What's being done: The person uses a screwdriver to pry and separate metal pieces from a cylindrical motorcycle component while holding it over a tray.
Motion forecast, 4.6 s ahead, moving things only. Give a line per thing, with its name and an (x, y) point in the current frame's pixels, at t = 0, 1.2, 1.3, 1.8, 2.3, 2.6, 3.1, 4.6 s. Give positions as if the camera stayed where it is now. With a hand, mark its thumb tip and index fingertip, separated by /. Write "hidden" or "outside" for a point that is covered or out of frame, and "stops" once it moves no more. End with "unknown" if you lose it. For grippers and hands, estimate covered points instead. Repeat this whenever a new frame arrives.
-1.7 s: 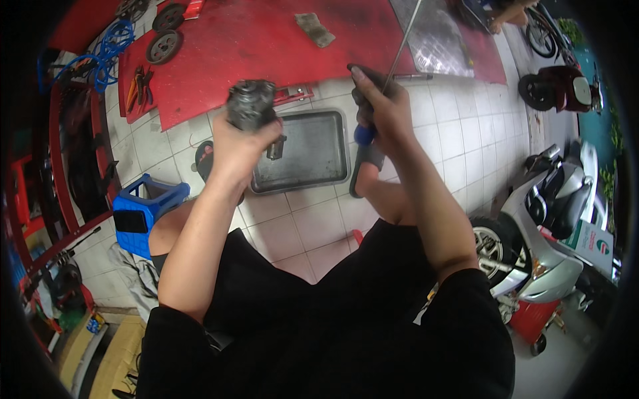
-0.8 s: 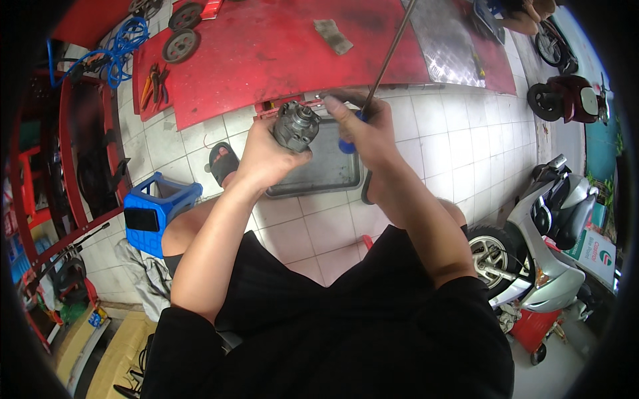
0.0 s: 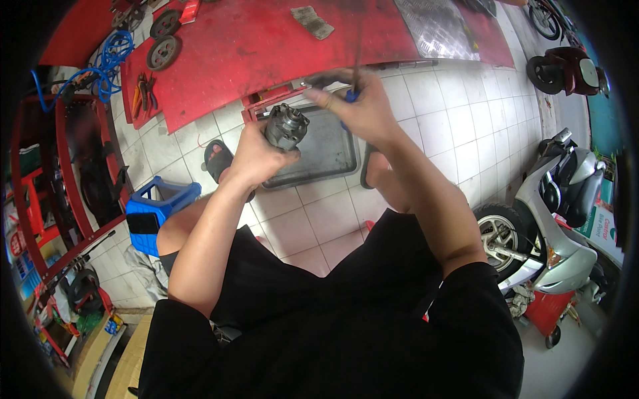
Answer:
cylindrical metal starter motor: (286, 129) (280, 108) (280, 111) (292, 105) (284, 102) (280, 116) (283, 120) (282, 107)
long blue-handled screwdriver: (355, 68) hidden hidden hidden (366, 109) (365, 81) (362, 83) (382, 67)
left hand: (297, 154)/(290, 135) (303, 120)/(294, 112) (302, 123)/(292, 116) (314, 122)/(306, 112) (308, 115)/(300, 105) (306, 123)/(298, 112) (307, 131)/(299, 112) (271, 124)/(261, 103)
right hand: (309, 95)/(315, 87) (351, 169)/(357, 169) (353, 166)/(359, 166) (350, 157)/(357, 153) (327, 117)/(335, 109) (321, 105)/(330, 96) (318, 99)/(321, 97) (317, 112)/(324, 97)

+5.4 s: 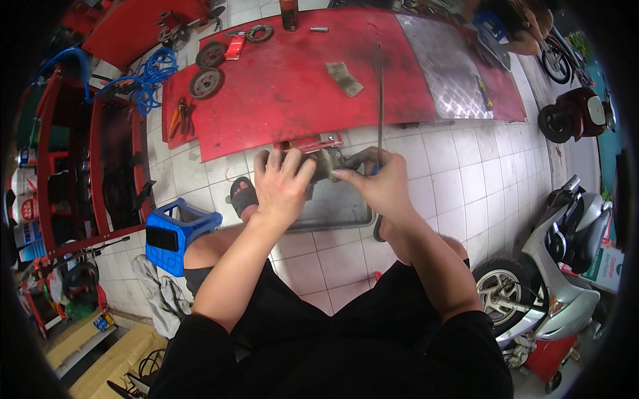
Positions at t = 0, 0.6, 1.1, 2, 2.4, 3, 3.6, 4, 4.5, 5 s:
long blue-handled screwdriver: (379, 135) (352, 142) (358, 151) (351, 158) (337, 158) (343, 153) (325, 157) (333, 148) (327, 152) (405, 118)
left hand: (304, 173)/(308, 162) (319, 177)/(321, 166) (314, 174)/(316, 158) (312, 176)/(315, 161) (311, 175)/(315, 160) (310, 178)/(315, 158) (310, 177)/(316, 157) (308, 179)/(316, 158) (307, 178)/(312, 159) (299, 181)/(307, 162)
right hand: (336, 174)/(348, 165) (341, 171)/(361, 170) (341, 164)/(360, 167) (345, 167)/(359, 167) (344, 166)/(357, 166) (344, 165)/(356, 163) (346, 167)/(357, 166) (346, 166)/(355, 165) (341, 166)/(355, 165) (407, 117)/(404, 105)

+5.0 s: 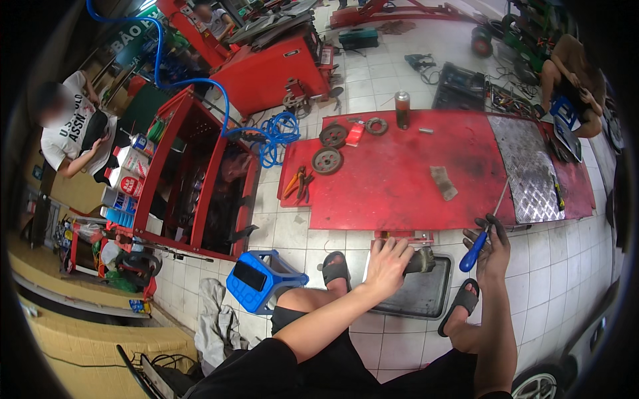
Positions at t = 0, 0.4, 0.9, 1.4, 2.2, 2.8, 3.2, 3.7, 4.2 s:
cylindrical metal starter motor: (416, 261) (415, 263) (417, 263) (416, 264) (419, 269) (420, 272) (425, 279) (421, 272) (421, 271)
long blue-handled screwdriver: (488, 227) (478, 231) (488, 215) (505, 215) (491, 220) (475, 222) (477, 226) (493, 230) (502, 233)
left hand: (397, 267)/(407, 253) (395, 269)/(406, 254) (399, 267)/(409, 254) (398, 267)/(409, 256) (401, 272)/(412, 261) (402, 275)/(413, 264) (409, 282)/(419, 271) (407, 274)/(415, 265) (406, 277)/(414, 262)
right hand: (489, 227)/(489, 216) (472, 238)/(478, 222) (484, 221)/(480, 213) (500, 219)/(498, 207) (468, 230)/(477, 211) (463, 240)/(459, 232) (460, 249)/(461, 241) (470, 266)/(472, 253) (481, 250)/(481, 245)

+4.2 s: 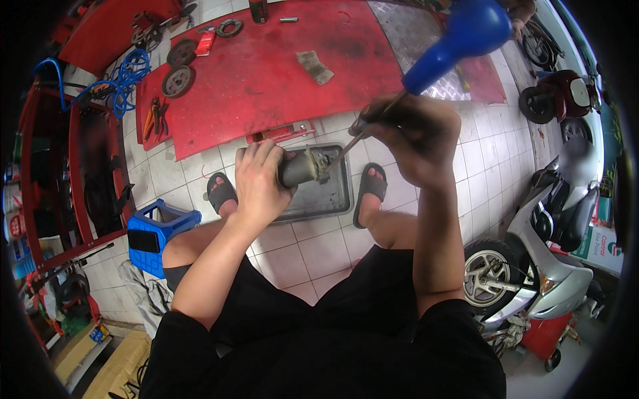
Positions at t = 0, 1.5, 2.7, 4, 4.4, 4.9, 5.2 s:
cylindrical metal starter motor: (301, 168) (292, 158) (279, 159) (284, 171) (286, 154) (277, 148) (271, 147)
long blue-handled screwdriver: (399, 98) (402, 115) (302, 128) (303, 159) (380, 84) (362, 118) (348, 130)
left hand: (286, 179)/(288, 158) (294, 174)/(275, 156) (276, 170)/(265, 156) (294, 204)/(285, 155) (307, 169)/(293, 147) (292, 162)/(272, 136) (283, 160)/(262, 132)
right hand: (372, 124)/(370, 116) (366, 128)/(366, 113) (289, 183)/(287, 133) (294, 198)/(290, 133) (359, 104)/(350, 90) (348, 124)/(339, 112) (331, 137)/(322, 129)

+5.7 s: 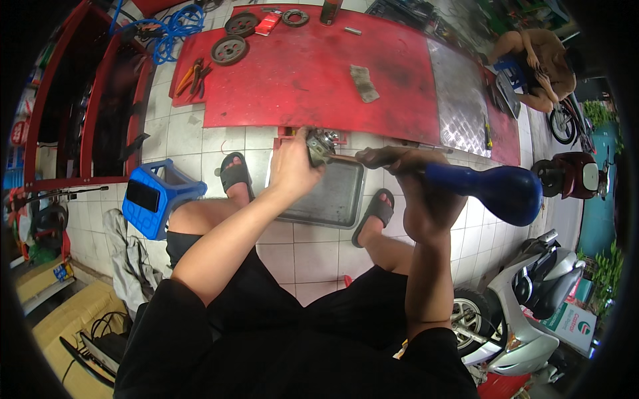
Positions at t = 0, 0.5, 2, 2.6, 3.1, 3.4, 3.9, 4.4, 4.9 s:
cylindrical metal starter motor: (318, 149) (323, 164) (322, 174) (330, 163) (333, 160) (335, 159) (332, 151) (333, 154) (346, 171)
long blue-handled screwdriver: (417, 172) (381, 181) (397, 184) (375, 255) (369, 264) (373, 264) (372, 268) (378, 262) (382, 240)
left hand: (318, 165)/(310, 132) (312, 178)/(311, 157) (311, 184)/(313, 170) (308, 173)/(316, 148) (309, 169)/(316, 139) (311, 170)/(317, 141) (308, 163)/(313, 127) (310, 168)/(315, 131) (333, 183)/(355, 150)
right hand: (392, 170)/(389, 165) (370, 192)/(358, 180) (386, 202)/(400, 151) (385, 274)/(390, 268) (374, 273)/(379, 270) (375, 276)/(382, 274) (373, 278)/(381, 274) (381, 273)/(386, 272) (364, 235)/(364, 195)

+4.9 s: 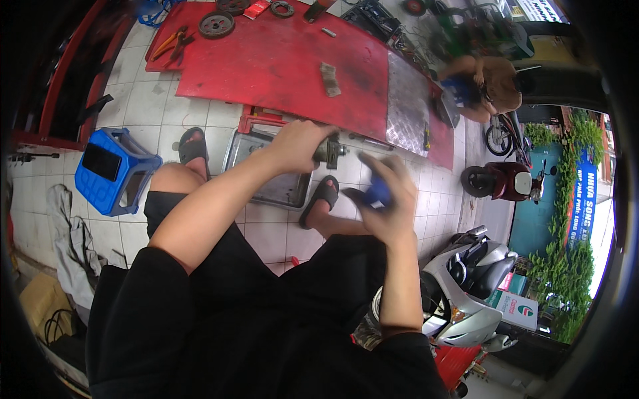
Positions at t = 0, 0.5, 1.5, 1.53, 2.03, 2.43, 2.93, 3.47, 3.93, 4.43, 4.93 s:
cylindrical metal starter motor: (326, 149) (327, 161) (278, 132) (277, 131) (282, 131) (284, 128) (292, 142) (292, 145) (284, 151) (286, 151) (291, 154)
long blue-handled screwdriver: (375, 194) (356, 182) (336, 121) (326, 126) (296, 225) (297, 214) (294, 211) (298, 196) (339, 165) (330, 159) (326, 163)
left hand: (313, 158)/(336, 132) (324, 179)/(339, 152) (263, 136)/(276, 110) (260, 136)/(272, 110) (264, 136)/(279, 111) (268, 136)/(280, 109) (271, 144)/(278, 125) (272, 151)/(282, 129) (266, 155)/(273, 141) (270, 156)/(278, 139) (274, 156)/(283, 136)
right hand: (357, 193)/(367, 157) (331, 189)/(341, 162) (314, 121)/(320, 122) (306, 124)/(313, 126) (292, 208)/(297, 214) (296, 209)/(296, 211) (296, 209)/(295, 209) (294, 196)/(299, 197) (322, 152)/(326, 157) (315, 151)/(322, 149) (310, 152)/(317, 153)

